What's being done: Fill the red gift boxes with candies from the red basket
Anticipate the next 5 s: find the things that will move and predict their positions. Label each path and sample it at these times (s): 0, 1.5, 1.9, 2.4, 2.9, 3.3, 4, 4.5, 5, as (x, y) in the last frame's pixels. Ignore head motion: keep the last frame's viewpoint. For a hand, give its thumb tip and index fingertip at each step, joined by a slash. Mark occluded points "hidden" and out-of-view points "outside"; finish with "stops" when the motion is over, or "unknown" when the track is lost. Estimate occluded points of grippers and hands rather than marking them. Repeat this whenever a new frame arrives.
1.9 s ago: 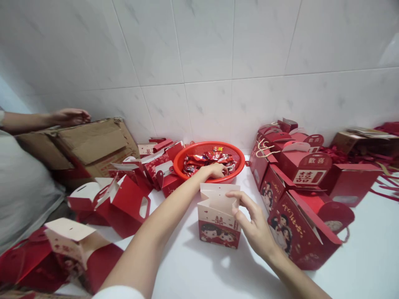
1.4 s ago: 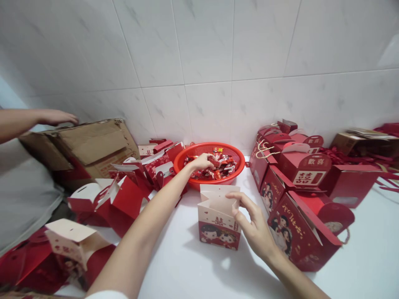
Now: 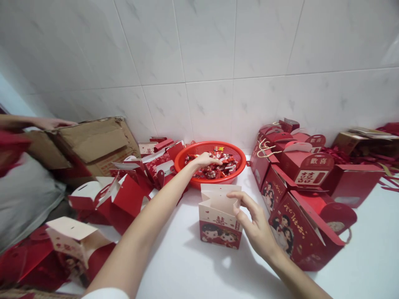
red and cream gift box with cartoon couple: (221, 222) (222, 217) (225, 211) stops
handful of red wrapped candies: hidden (203, 156) (224, 172) (227, 181) (226, 180) (227, 181) (228, 181) hidden hidden
left hand: (222, 166)/(215, 162) (218, 150)/(218, 150) (233, 181)/(240, 177) (234, 183)/(242, 178) (236, 182)/(242, 175) (234, 187)/(242, 181) (240, 199)/(250, 179) (231, 175)/(238, 169) (196, 173)/(204, 173)
right hand: (236, 207)/(228, 198) (237, 205)/(230, 193) (238, 200)/(234, 185) stops

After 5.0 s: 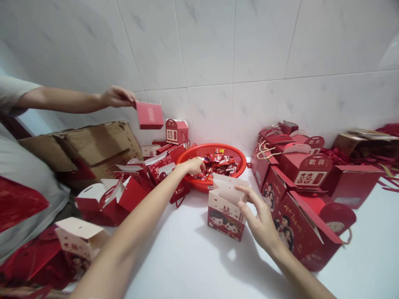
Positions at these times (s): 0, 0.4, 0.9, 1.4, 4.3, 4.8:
red and cream gift box with cartoon couple: (227, 212) (227, 212) (227, 212) (226, 213) (364, 215) (364, 215)
red gift box with rounded flaps and cord handle: (178, 190) (178, 190) (178, 190) (178, 190) hidden (222, 250)
red and white wrapped candy: hidden hidden (206, 162) (227, 195) hidden hidden
left hand: (197, 174)/(205, 174) (198, 180)/(203, 179) (204, 161)/(206, 160) (225, 184)/(235, 187) unknown
right hand: (241, 200)/(235, 188) (240, 200)/(235, 188) (241, 200)/(235, 188) (239, 200)/(234, 187) (292, 223)/(302, 206) (228, 214)/(220, 202)

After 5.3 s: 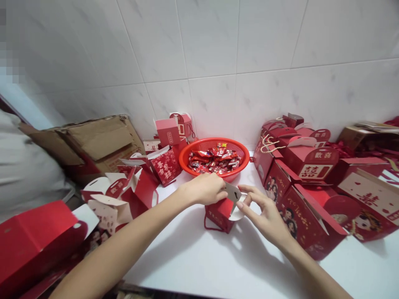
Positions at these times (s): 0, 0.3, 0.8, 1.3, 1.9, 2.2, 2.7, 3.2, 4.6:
left hand: (224, 192)/(219, 198) (223, 192)/(224, 192) (206, 232)/(226, 192) (212, 198)/(213, 188) (220, 174)/(224, 170) (222, 159)/(223, 154) (219, 175)/(225, 171) (220, 175)/(221, 174) (230, 168)/(239, 159)
right hand: (238, 202)/(243, 211) (239, 210)/(232, 192) (231, 216)/(236, 187) stops

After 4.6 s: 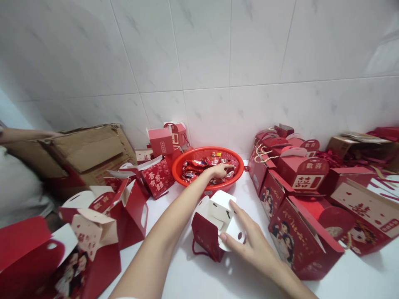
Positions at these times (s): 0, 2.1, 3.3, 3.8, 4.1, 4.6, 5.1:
red gift box with rounded flaps and cord handle: (215, 227) (215, 227) (216, 229) (212, 231) (207, 239) stops
left hand: (225, 179)/(234, 168) (196, 187)/(201, 183) (216, 208)/(222, 199) (189, 231)/(202, 212) (195, 219)/(194, 214) (214, 233)/(215, 218) (206, 224)/(210, 215)
right hand: (223, 233)/(229, 200) (222, 232)/(229, 200) (223, 231)/(229, 200) (226, 237)/(230, 199) (222, 249)/(225, 209) (221, 234)/(227, 204) (209, 236)/(219, 208)

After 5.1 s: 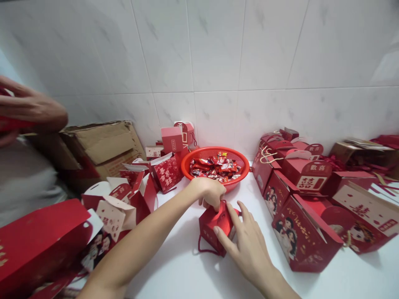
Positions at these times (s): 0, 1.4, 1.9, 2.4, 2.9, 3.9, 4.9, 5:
red gift box with rounded flaps and cord handle: (219, 228) (374, 205) (329, 189) (334, 199) (334, 198) (337, 195) stops
red gift box with white oblong label: (143, 199) hidden hidden hidden hidden (146, 208) (228, 204) (228, 202)
left hand: (216, 215)/(219, 208) (267, 195)/(254, 200) (257, 211)/(256, 210) (255, 215)/(256, 212) (251, 209)/(252, 207) (145, 197)/(142, 185) (238, 182)/(237, 181) (236, 169)/(233, 173)
right hand: (218, 226)/(227, 202) outside (340, 183)/(349, 170) (349, 201)/(325, 177) (355, 195)/(333, 178) (284, 222)/(275, 202) (244, 199)/(240, 200) (244, 201)/(240, 197)

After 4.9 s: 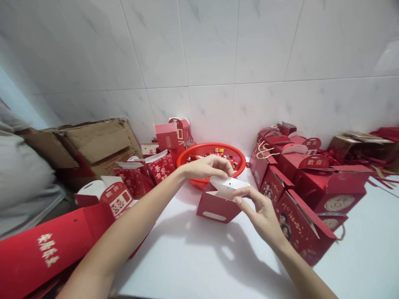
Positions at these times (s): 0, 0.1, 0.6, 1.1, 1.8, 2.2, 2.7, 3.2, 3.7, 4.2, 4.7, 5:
red gift box with white oblong label: (220, 201) (221, 199) (229, 207) (224, 205) (224, 204) (224, 203) (226, 204) (240, 202) (236, 203) stops
left hand: (230, 179)/(229, 177) (228, 166)/(226, 170) (210, 188)/(217, 179) (217, 184)/(219, 178) (214, 182)/(217, 180) (212, 183)/(219, 179) (212, 179)/(218, 178) (210, 165)/(214, 159) (209, 164)/(210, 159) (206, 163)/(209, 158) (208, 164)/(211, 164) (208, 182)/(210, 178)
right hand: (236, 196)/(233, 197) (237, 198)/(233, 194) (240, 198)/(234, 188) (236, 200)/(229, 188) (235, 197)/(229, 187) (236, 196)/(229, 187) (239, 199)/(232, 188) (250, 191)/(246, 180) (247, 191)/(243, 180) (243, 191)/(240, 178) stops

